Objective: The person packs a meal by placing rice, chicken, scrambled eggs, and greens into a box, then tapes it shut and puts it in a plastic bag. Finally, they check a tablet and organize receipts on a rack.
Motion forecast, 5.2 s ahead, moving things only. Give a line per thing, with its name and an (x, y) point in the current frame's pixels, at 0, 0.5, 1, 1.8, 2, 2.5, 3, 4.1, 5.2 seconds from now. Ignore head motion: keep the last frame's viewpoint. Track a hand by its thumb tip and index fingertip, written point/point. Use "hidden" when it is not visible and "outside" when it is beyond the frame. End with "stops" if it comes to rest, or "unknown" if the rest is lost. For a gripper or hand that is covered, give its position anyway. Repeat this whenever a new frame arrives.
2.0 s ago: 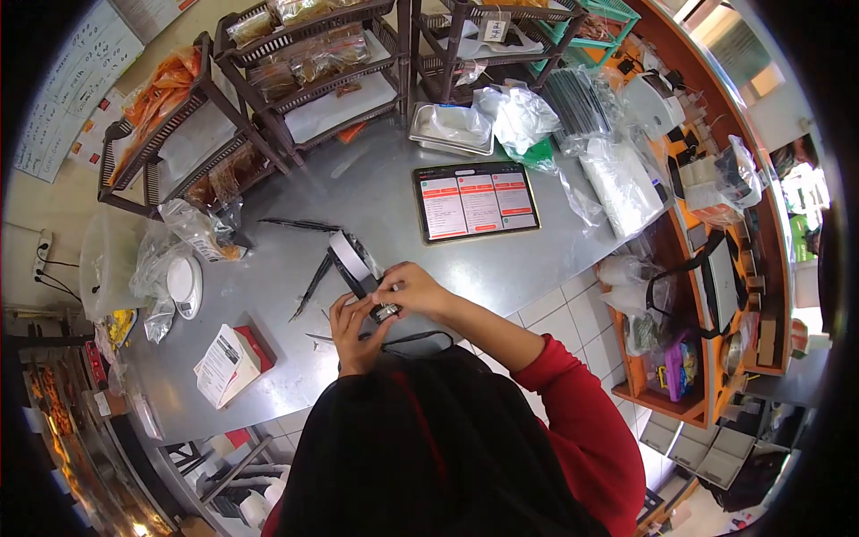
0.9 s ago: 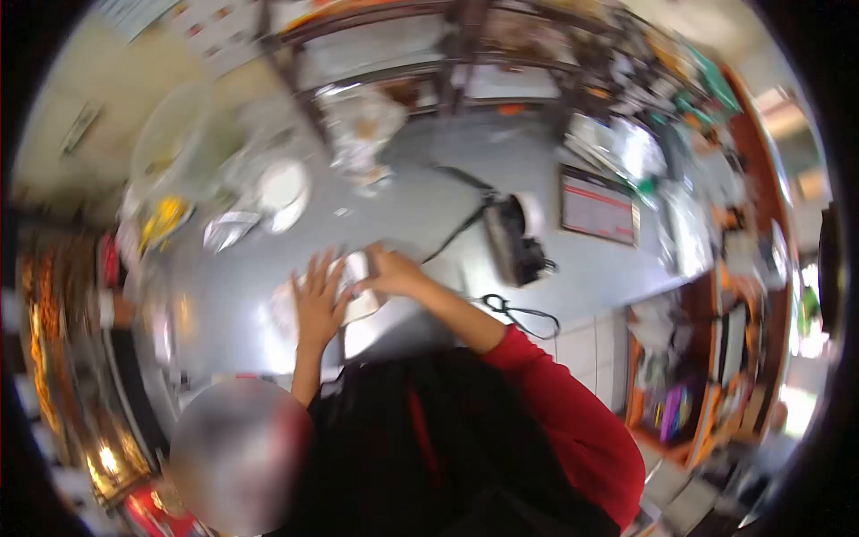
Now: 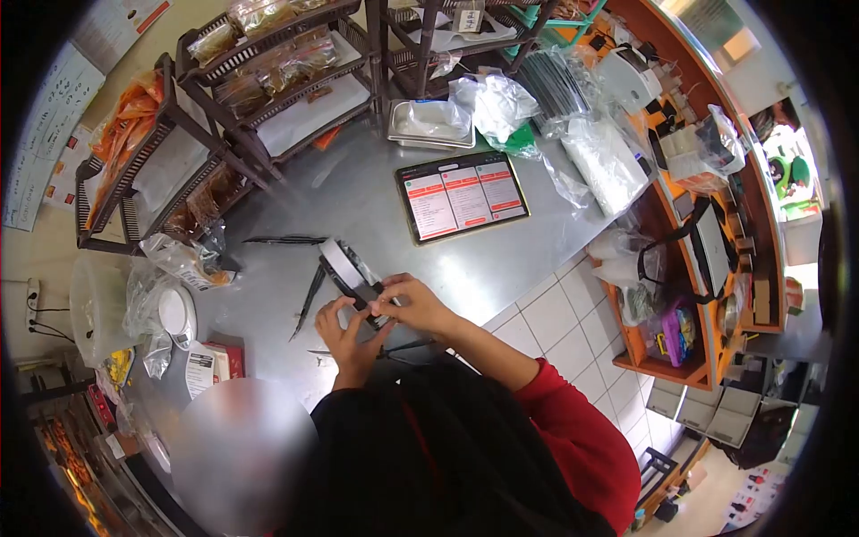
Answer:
red and white meal box with receipt: (215, 368) (215, 368) (220, 383) (215, 393) (205, 389) (204, 396) (215, 409) (250, 373) (246, 373)
left hand: (386, 322)/(369, 309) (379, 329)/(362, 306) (198, 385)/(189, 384) (247, 413)/(213, 389) (225, 405)/(207, 389) (210, 446)/(200, 426) (211, 464)/(207, 452) (234, 395)/(213, 386) (607, 167)/(596, 138)
right hand: (374, 308)/(378, 311) (500, 239)/(507, 216) (496, 232)/(507, 209) (253, 402)/(240, 369) (244, 394)/(242, 380) (245, 420)/(242, 410) (245, 444)/(235, 425) (477, 315)/(473, 311) (594, 135)/(591, 128)

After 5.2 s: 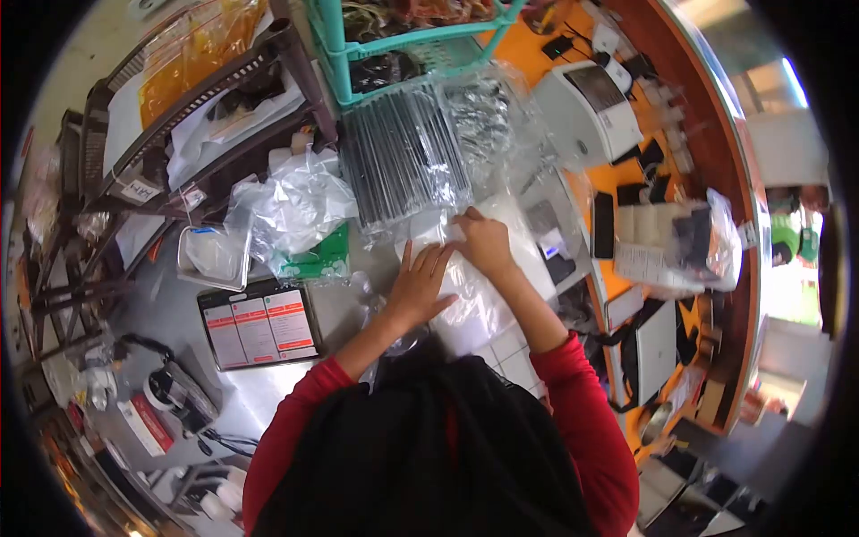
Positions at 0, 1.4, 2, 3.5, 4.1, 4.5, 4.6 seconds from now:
clear plastic carrier bag: (481, 275) (390, 456) outside (130, 481) (151, 472) (133, 457) (141, 445)
left hand: (458, 297)/(451, 251) (373, 480)/(352, 458) outside/(264, 521) (115, 486)/(114, 484) (135, 485)/(123, 495) (123, 471)/(115, 468) (131, 462)/(124, 458)
right hand: (460, 237)/(457, 224) (443, 437)/(433, 422) outside (164, 483)/(153, 472) (150, 467)/(143, 454) (140, 450)/(131, 430) (144, 451)/(129, 430)

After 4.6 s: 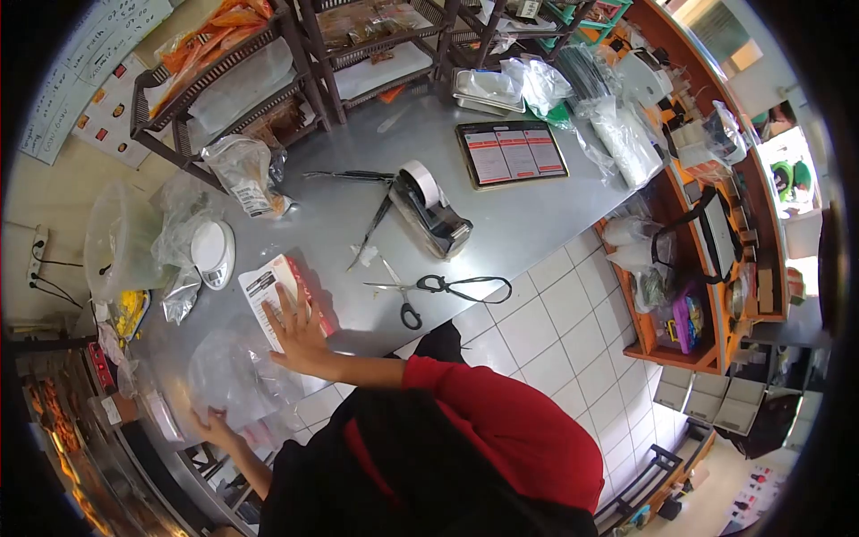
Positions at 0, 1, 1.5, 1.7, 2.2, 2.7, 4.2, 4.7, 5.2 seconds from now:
red and white meal box with receipt: (285, 299) (257, 367) (281, 376) (257, 372) (286, 359) (333, 319) stops
clear plastic carrier bag: (235, 379) (230, 388) (241, 384) (220, 399) (209, 361) (309, 306) stops
thin clear plastic glove: hidden hidden hidden hidden hidden (543, 75) (534, 159) (464, 169) hidden
thin clear plastic glove: hidden hidden hidden hidden hidden hidden hidden (561, 68) (380, 112)
left hand: (209, 406)/(194, 403) (184, 438)/(181, 424) (138, 427)/(136, 408) (143, 437)/(146, 422) (96, 398)/(95, 370) (192, 404)/(187, 384) (543, 158)/(533, 148) (465, 167)/(455, 162) (267, 358)/(220, 379)
right hand: (273, 354)/(266, 303) (255, 405)/(206, 374) (282, 369)/(280, 358) (272, 476)/(272, 465) (225, 410)/(238, 381) (544, 76)/(563, 67) (555, 179)/(554, 178) (571, 77)/(574, 61) (443, 123)/(441, 109)

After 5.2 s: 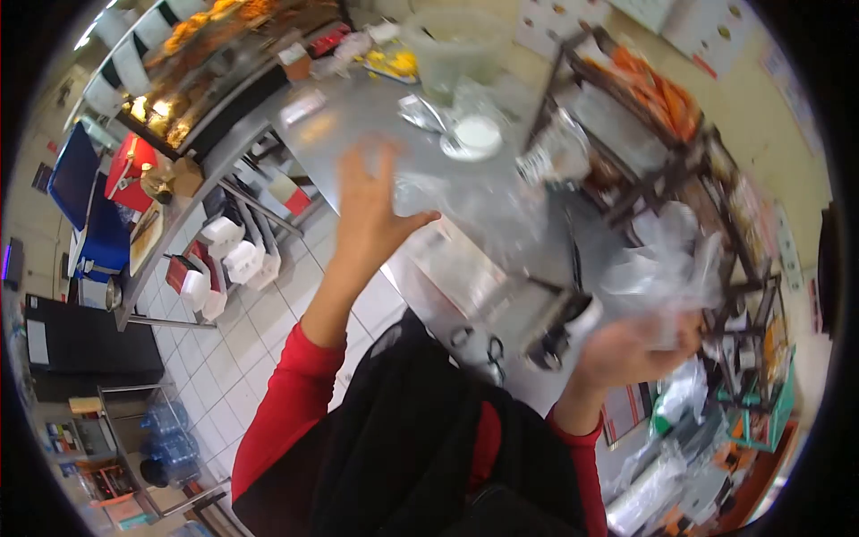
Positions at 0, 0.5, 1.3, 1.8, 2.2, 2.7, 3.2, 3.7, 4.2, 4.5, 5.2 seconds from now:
red and white meal box with receipt: (454, 266) (454, 266) (442, 260) (435, 257) (485, 219) (400, 247) (406, 248) (440, 250) (418, 243) (436, 253) (438, 265)
clear plastic carrier bag: (470, 235) (435, 239) (382, 252) (436, 221) (445, 188) (384, 216) (396, 224) (434, 234) (415, 234) (426, 241) (434, 244)
left hand: (443, 213)/(417, 171) (342, 154)/(351, 147) (336, 253)/(373, 186) (378, 213)/(406, 216) (376, 128)/(384, 139) (394, 192)/(406, 197) (422, 182)/(433, 188) (447, 227)/(439, 228) (405, 242)/(409, 223) (437, 242)/(436, 231) (445, 245)/(448, 230)
right hand: (664, 314)/(672, 310) (409, 230)/(410, 217) (252, 227)/(270, 219) (445, 147)/(453, 143) (420, 233)/(450, 205) (398, 232)/(449, 200) (448, 254)/(446, 241) (671, 354)/(671, 350) (675, 349)/(677, 346) (689, 346)/(693, 340) (462, 249)/(469, 235)

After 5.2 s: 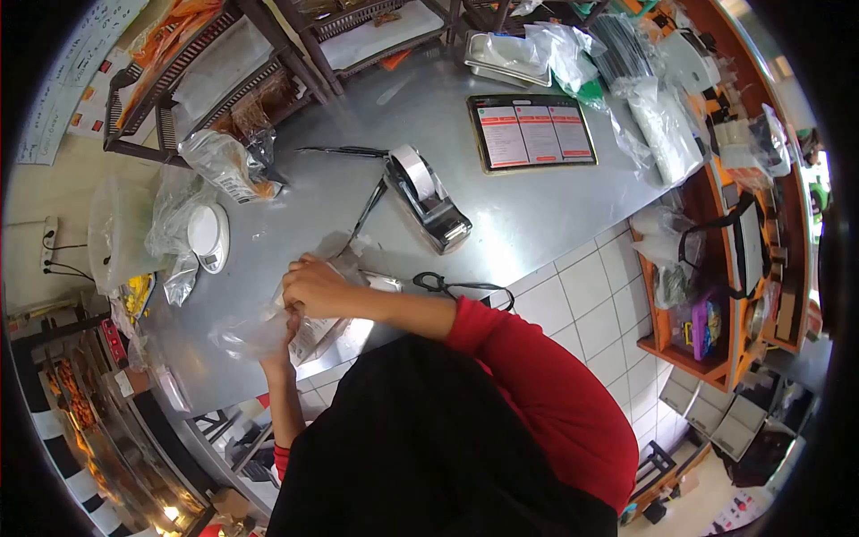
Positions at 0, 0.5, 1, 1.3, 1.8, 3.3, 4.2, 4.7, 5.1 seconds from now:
red and white meal box with receipt: (326, 309) (319, 298) (317, 307) (315, 307) (302, 309) (315, 316) (444, 253) (421, 309) (439, 305)
clear plastic carrier bag: (298, 320) (297, 311) (293, 315) (294, 317) (294, 331) (310, 334) (452, 321) (419, 350) (431, 343)
left hand: (294, 320)/(283, 308) (289, 315)/(282, 307) (294, 315)/(286, 310) (295, 315)/(285, 309) (304, 324)/(297, 321) (286, 343)/(275, 330) (428, 299)/(415, 264) (385, 342)/(365, 316) (405, 335)/(380, 309)
right hand: (299, 307)/(285, 297) (302, 335)/(301, 328) (296, 309)/(299, 301) (296, 311)/(300, 304) (309, 302)/(306, 300) (306, 340)/(282, 330) (499, 332)/(464, 288) (535, 156)/(524, 148) (537, 159)/(527, 148)

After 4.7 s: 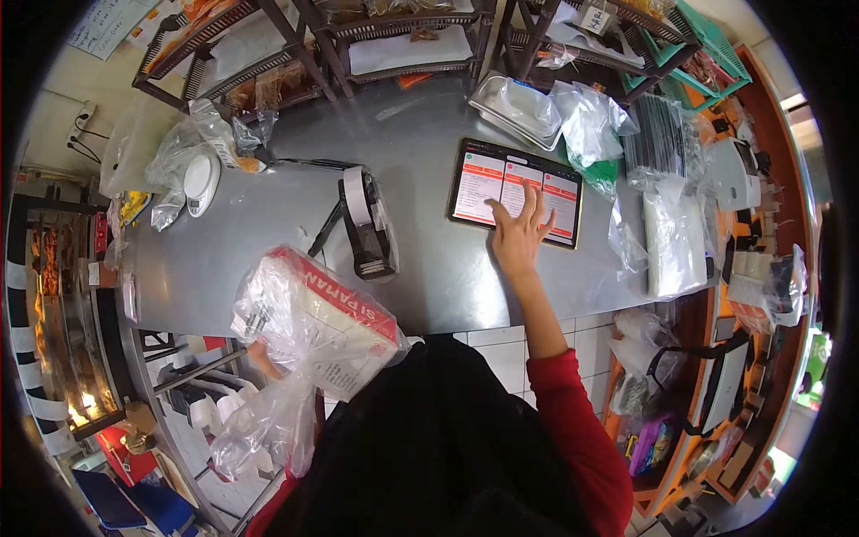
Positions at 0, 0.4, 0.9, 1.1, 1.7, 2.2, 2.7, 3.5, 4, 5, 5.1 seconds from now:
red and white meal box with receipt: (319, 322) (336, 326) (461, 334) (502, 380) (679, 406) (733, 373) (789, 312) hidden hidden hidden hidden
clear plastic carrier bag: (302, 356) (314, 355) (427, 361) (464, 397) (666, 416) (727, 379) (785, 312) hidden hidden hidden hidden
left hand: (271, 335)/(273, 307) (288, 338)/(287, 307) (435, 316)/(454, 267) (486, 344)/(516, 307) (688, 376)/(687, 353) (736, 345)/(731, 334) (798, 284)/(788, 283) (691, 355)/(684, 357) (556, 394)/(549, 395) (445, 401)/(447, 398) (435, 397)/(438, 395)
right hand: (500, 219)/(491, 207) (501, 223)/(493, 209) (498, 323)/(535, 268) (544, 369)/(573, 334) (706, 387)/(713, 378) (749, 359)/(755, 354) (787, 337)/(784, 325) (813, 330)/(812, 329) (779, 292)/(785, 281) (587, 215)/(584, 207) (585, 220)/(581, 210)

